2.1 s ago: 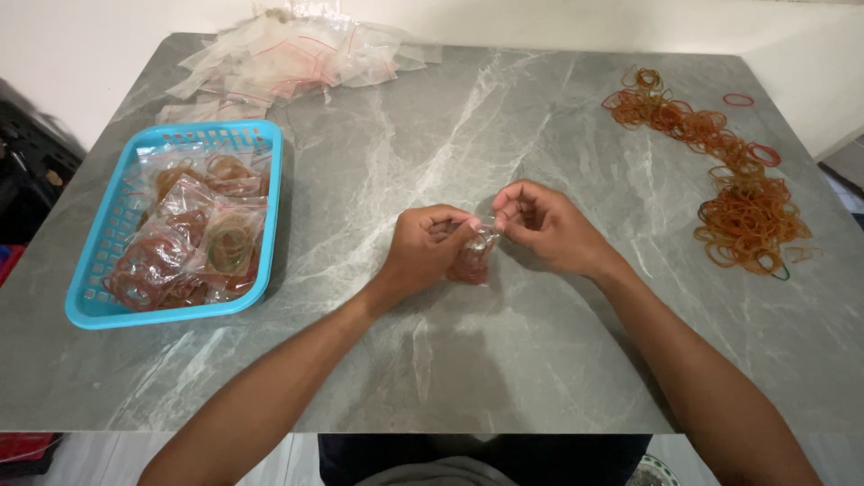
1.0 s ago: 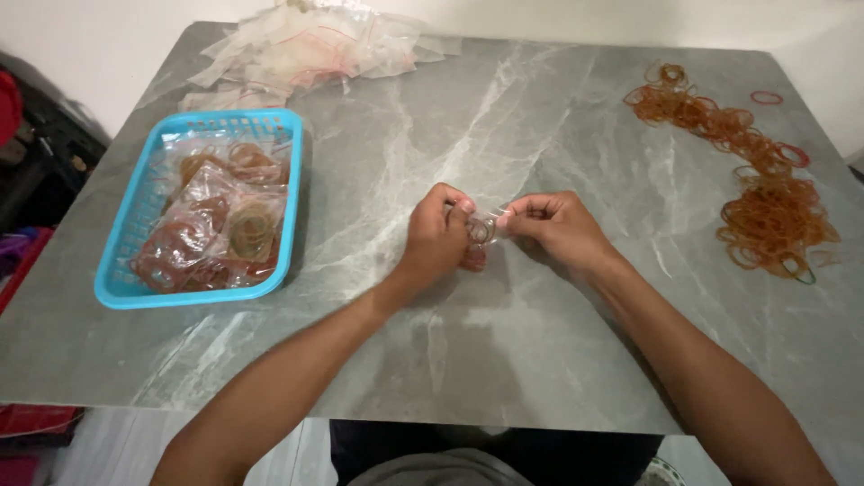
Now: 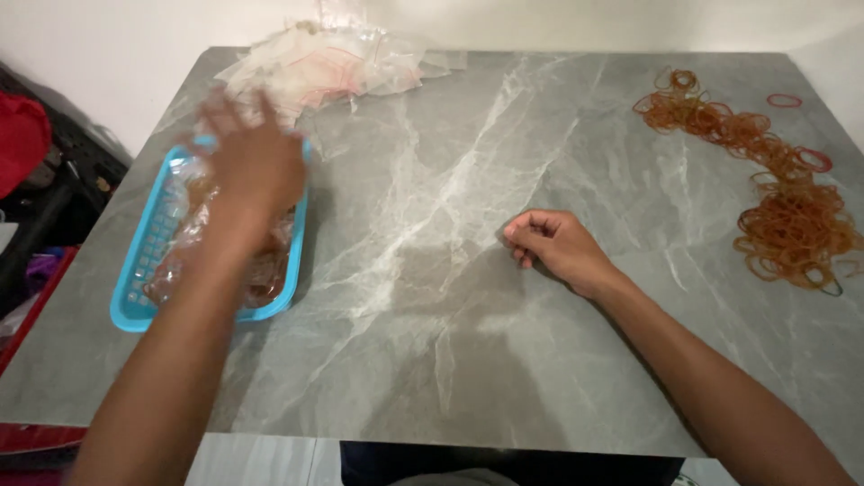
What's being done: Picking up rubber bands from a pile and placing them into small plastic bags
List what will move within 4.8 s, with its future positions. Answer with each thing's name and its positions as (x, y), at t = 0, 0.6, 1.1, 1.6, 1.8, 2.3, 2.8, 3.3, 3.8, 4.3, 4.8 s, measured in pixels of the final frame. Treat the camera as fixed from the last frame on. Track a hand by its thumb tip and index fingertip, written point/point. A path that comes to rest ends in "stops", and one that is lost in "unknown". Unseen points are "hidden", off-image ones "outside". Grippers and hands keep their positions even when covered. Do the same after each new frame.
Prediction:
small plastic bag filled with rubber bands: (270, 202) (247, 220) stops
small clear zip bag: hidden hidden (455, 210) (485, 241) (484, 238) (504, 251) (505, 257) (497, 250) (507, 257) (495, 254) (490, 251)
left hand: (295, 133)/(256, 86) (416, 118)/(381, 98) (445, 233)/(437, 223) (472, 254)/(472, 219) (466, 249)/(458, 201) (495, 244)/(487, 250) (515, 264)/(500, 264) (516, 267)/(500, 224) (507, 275)/(511, 246) (513, 265)/(495, 232) (511, 263)/(491, 233)
right hand: (506, 229)/(505, 242) (506, 236)/(501, 237) (511, 248)/(507, 248) (518, 255)/(514, 252) (522, 250)/(519, 251) (524, 247)/(523, 248) (508, 271)/(502, 236) (517, 259)/(509, 248) (505, 270)/(495, 263) (542, 241)/(537, 238) (789, 184)/(822, 187)

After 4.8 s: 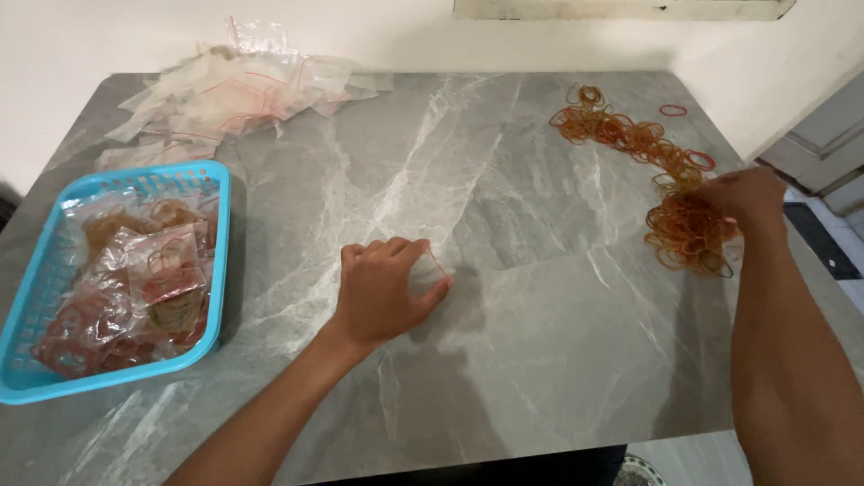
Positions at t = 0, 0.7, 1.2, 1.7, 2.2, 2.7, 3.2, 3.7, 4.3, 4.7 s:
small clear zip bag: (428, 270) (413, 258) stops
red rubber band: hidden (509, 243) (433, 263) stops
amber rubber band: hidden hidden hidden hidden hidden hidden (652, 158) (483, 225) (459, 256) (459, 256)
left hand: (450, 281)/(428, 253) (437, 268)/(410, 232) (431, 272)/(403, 239) stops
right hand: (687, 185)/(713, 186) (542, 211)/(542, 211) (614, 191)/(620, 190) (648, 153)/(653, 149) (482, 267)/(479, 260) (645, 185)/(663, 188) (649, 145)/(657, 158) (489, 222)/(494, 217) (637, 185)/(658, 175) (662, 177)/(658, 171)

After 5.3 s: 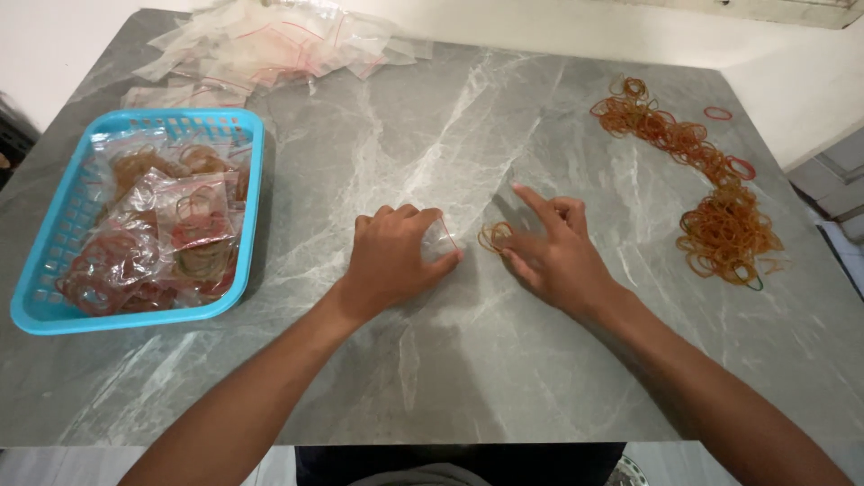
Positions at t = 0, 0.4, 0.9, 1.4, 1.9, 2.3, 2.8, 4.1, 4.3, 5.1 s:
amber rubber band: hidden hidden hidden hidden (647, 176) (488, 249) (499, 254) stops
left hand: (461, 255)/(437, 219) (461, 255)/(437, 220) (455, 254)/(436, 219) (457, 255)/(437, 220) (456, 253)/(437, 221) (461, 257)/(437, 223) (459, 256)/(433, 221) (838, 482)/(828, 472) (814, 477)/(841, 475) (722, 422)/(787, 423)
right hand: (506, 251)/(506, 246) (482, 272)/(481, 260) (695, 222)/(718, 211) (735, 201)/(741, 195) (654, 170)/(652, 165) (492, 247)/(489, 242) (589, 177)/(594, 166) (507, 202)/(502, 200) (493, 246)/(491, 252) (501, 183)/(505, 179)

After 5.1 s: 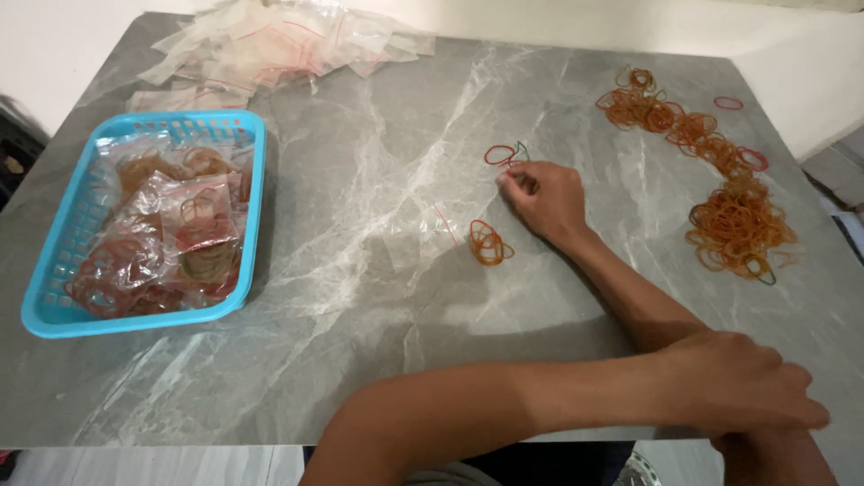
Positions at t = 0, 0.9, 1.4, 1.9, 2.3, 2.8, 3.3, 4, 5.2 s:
small clear zip bag: (424, 234) (424, 234) (428, 225) (432, 221) (435, 216) (430, 210) (434, 211) (443, 209) (452, 235)
red rubber band: (510, 169) (489, 239) hidden hidden hidden hidden hidden hidden hidden
green rubber band: (520, 154) (520, 157) (499, 230) (498, 229) hidden hidden hidden hidden hidden
dark red rubber band: (499, 154) (499, 154) (499, 154) (498, 153) (493, 227) (503, 224) stops
left hand: (730, 419)/(797, 420) (447, 257)/(416, 187) (437, 244)/(415, 207) (443, 239)/(418, 200) (452, 235)/(415, 190) (438, 223)/(417, 191) (447, 225)/(425, 196) (456, 224)/(439, 189) (476, 262)/(455, 215)
right hand: (503, 178)/(507, 174) (526, 167)/(524, 163) (499, 236)/(501, 231) (504, 158)/(507, 157) (495, 220)/(501, 220) (690, 154)/(701, 135) (691, 141)/(699, 153) (695, 114)/(707, 109) (522, 226)/(533, 228)

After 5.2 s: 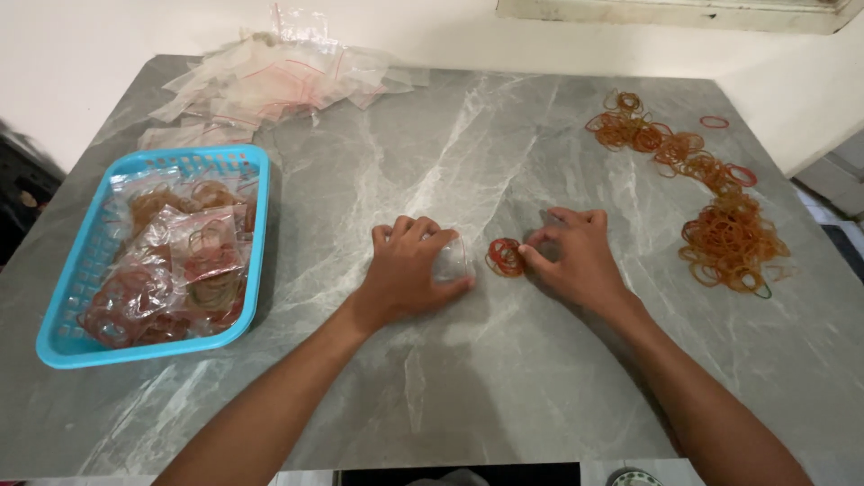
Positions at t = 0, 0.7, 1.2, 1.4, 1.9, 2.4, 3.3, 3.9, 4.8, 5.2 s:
small clear zip bag: (451, 261) (457, 258) (460, 256) (446, 250) (445, 254) (453, 253) (446, 255) (448, 256) (479, 316) (480, 308)
dark red rubber band: (505, 250) (534, 238) (462, 252) (435, 251) (438, 259) (456, 257) (439, 259) (442, 262) (469, 318) (474, 311)
left hand: (476, 286)/(455, 240) (487, 283)/(470, 226) (487, 281)/(468, 224) (481, 269)/(456, 219) (477, 268)/(453, 225) (480, 273)/(465, 227) (476, 273)/(457, 228) (477, 273)/(459, 230) (500, 348)/(505, 302) (501, 341)/(503, 300)
right hand: (520, 249)/(531, 250) (556, 226)/(556, 234) (489, 226)/(491, 238) (469, 230)/(466, 240) (517, 226)/(516, 218) (520, 236)/(520, 229) (524, 257)/(530, 255) (525, 269)/(529, 271) (516, 270)/(519, 275) (566, 220)/(566, 230)

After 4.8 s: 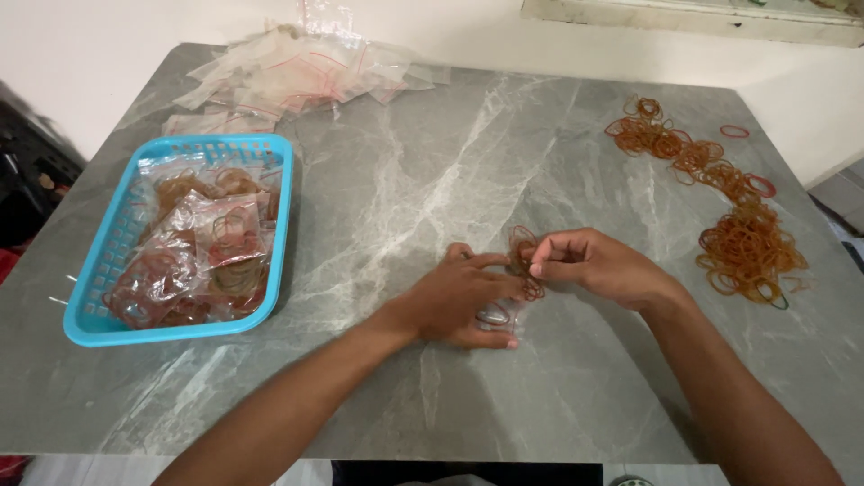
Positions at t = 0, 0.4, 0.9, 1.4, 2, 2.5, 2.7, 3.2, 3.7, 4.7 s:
small clear zip bag: (495, 315) (497, 307) (492, 267) (485, 266) (480, 263) (488, 268) (483, 266) (487, 272) (481, 266) (490, 278)
green rubber band: hidden (577, 235) (528, 272) (544, 256) (509, 249) (499, 253) (494, 254) (486, 261) (477, 269) (486, 280)
dark red rubber band: (491, 315) (495, 308) (486, 270) (482, 269) (478, 265) (478, 276) (474, 273) (476, 280) (475, 273) (483, 284)
red rubber band: hidden hidden (605, 293) (605, 293) (605, 293) (605, 293) (605, 293) (605, 293) (605, 293) (527, 278)
left hand: (516, 346)/(522, 302) (517, 340)/(520, 300) (522, 294)/(512, 239) (520, 295)/(507, 235) (518, 282)/(494, 227) (521, 291)/(500, 241) (520, 283)/(502, 233) (521, 288)/(502, 241) (522, 284)/(497, 238) (525, 300)/(513, 247)
right hand: (534, 270)/(537, 275) (588, 222)/(588, 231) (544, 253)/(547, 257) (545, 241)/(547, 243) (516, 244)/(516, 246) (499, 233)/(489, 250) (516, 237)/(498, 284) (501, 239)/(488, 295) (588, 260)/(574, 253) (540, 277)/(543, 274)

